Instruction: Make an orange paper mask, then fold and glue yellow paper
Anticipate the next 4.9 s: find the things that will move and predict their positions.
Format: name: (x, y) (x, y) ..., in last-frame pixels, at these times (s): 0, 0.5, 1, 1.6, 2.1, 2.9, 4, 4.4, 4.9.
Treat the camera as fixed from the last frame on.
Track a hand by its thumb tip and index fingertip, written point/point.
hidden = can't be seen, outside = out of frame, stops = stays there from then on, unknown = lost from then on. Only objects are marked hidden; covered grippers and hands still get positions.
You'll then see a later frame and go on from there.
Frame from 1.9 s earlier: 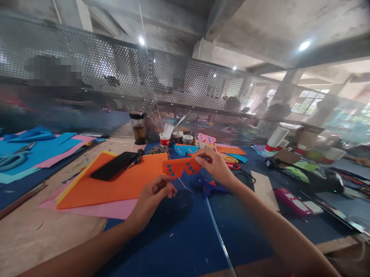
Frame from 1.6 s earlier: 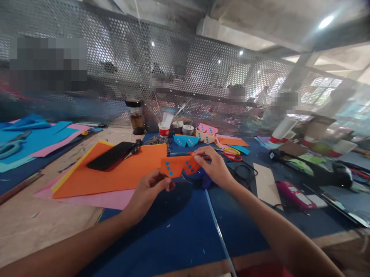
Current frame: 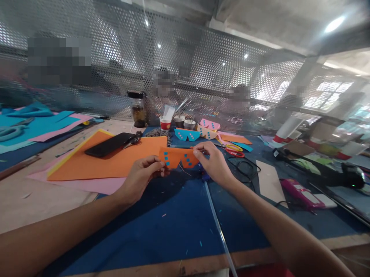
orange paper mask with blue dots: (179, 157) (180, 158) (178, 162) (181, 164) (181, 167) stops
left hand: (168, 164)/(164, 168) (172, 166)/(168, 170) (174, 170)/(174, 176) (175, 170)/(171, 176) (177, 175)/(177, 176) (175, 174)/(174, 176) stops
right hand: (196, 151)/(194, 153) (187, 161)/(182, 159) (180, 170)/(177, 169) (185, 163)/(182, 154) (185, 161)/(186, 161) (184, 163)/(184, 163) stops

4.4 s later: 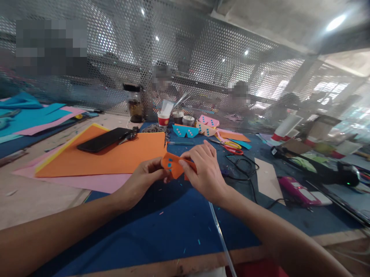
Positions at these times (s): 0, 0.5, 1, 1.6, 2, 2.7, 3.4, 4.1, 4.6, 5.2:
orange paper mask with blue dots: (176, 165) (176, 165) (176, 164) (178, 162) (176, 154) (182, 146) (202, 135) (197, 121) stops
left hand: (172, 173)/(172, 175) (172, 172)/(170, 175) (171, 172)/(171, 174) (170, 167)/(169, 170) (168, 161)/(166, 162) (168, 161)/(166, 161) (171, 164)/(169, 164) (171, 160)/(169, 166) stops
right hand: (182, 160)/(182, 162) (182, 160)/(183, 161) (182, 160)/(182, 162) (186, 154)/(182, 152) (195, 144)/(191, 144) (199, 142)/(198, 145) (216, 134)/(214, 137) (207, 114)/(208, 112) (204, 116)/(204, 114) unknown

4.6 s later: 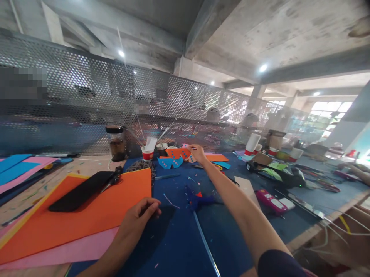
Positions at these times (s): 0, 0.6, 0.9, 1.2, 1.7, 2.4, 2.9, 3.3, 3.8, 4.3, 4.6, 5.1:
orange paper mask with blue dots: (179, 153) (179, 152) (179, 151) (176, 152) (175, 153) (173, 157) (171, 159) (171, 161) (171, 163) (172, 164) (174, 171) (173, 171)
left hand: (162, 200)/(160, 207) (161, 201)/(160, 207) (161, 200)/(160, 207) (160, 200)/(160, 206) (161, 201)/(160, 208) (161, 200)/(161, 208) (162, 200)/(161, 208) (162, 200)/(161, 209) (162, 202)/(162, 209) (163, 203)/(162, 211) (165, 206)/(162, 212) (165, 207)/(163, 213)

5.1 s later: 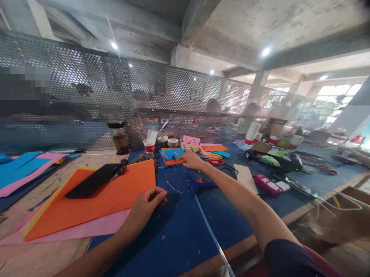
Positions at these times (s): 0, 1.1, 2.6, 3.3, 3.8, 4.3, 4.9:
orange paper mask with blue dots: (174, 162) (192, 132) (190, 134) (189, 138) hidden hidden (190, 139)
left hand: (168, 192)/(166, 198) (167, 192)/(164, 201) (170, 203)/(173, 200) (169, 202)/(172, 202) stops
right hand: (183, 163)/(179, 161) (197, 133)/(199, 131) (194, 135)/(195, 132) (193, 139)/(194, 135) unknown

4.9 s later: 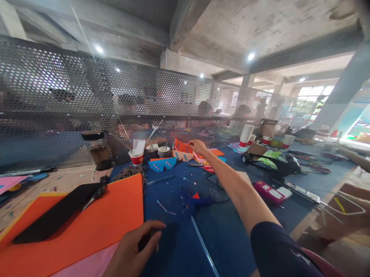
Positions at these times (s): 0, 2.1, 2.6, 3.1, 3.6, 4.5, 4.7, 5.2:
orange paper mask with blue dots: (183, 146) (163, 156) (162, 160) (158, 161) (163, 157) (159, 158) stops
left hand: (161, 230)/(165, 229) (155, 167)/(154, 161) unknown
right hand: (188, 147)/(189, 143) (168, 156)/(168, 152) (166, 159)/(166, 155) (163, 161)/(162, 158) (179, 156)/(174, 157) (203, 182)/(197, 183) (200, 191)/(196, 191) (201, 199)/(197, 197)

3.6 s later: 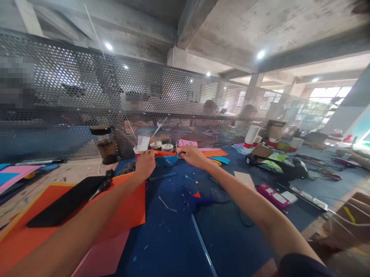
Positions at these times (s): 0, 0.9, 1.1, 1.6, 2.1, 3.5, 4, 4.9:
blue hot glue gun: (195, 200) (195, 200) (195, 200) (194, 202) (195, 202) (205, 184) (204, 186) (204, 219)
orange paper sheet: (72, 222) (72, 222) (72, 222) (72, 222) (72, 222) (72, 222) (74, 222) (54, 233)
yellow paper sheet: (60, 183) (60, 183) (60, 183) (60, 183) (60, 183) (60, 183) (60, 183) (4, 233)
left hand: (159, 158)/(157, 152) (144, 194)/(144, 198) (141, 196)/(142, 200) (126, 193)/(128, 194) (120, 193)/(120, 192) (128, 197)/(129, 195) (147, 219)/(146, 199) (124, 195)/(122, 198)
right hand: (182, 154)/(177, 155) (204, 181)/(199, 181) (201, 189)/(198, 190) (202, 198)/(199, 195) (203, 204)/(196, 193) (210, 185)/(204, 175) (208, 182)/(205, 176) (153, 193)/(150, 189)

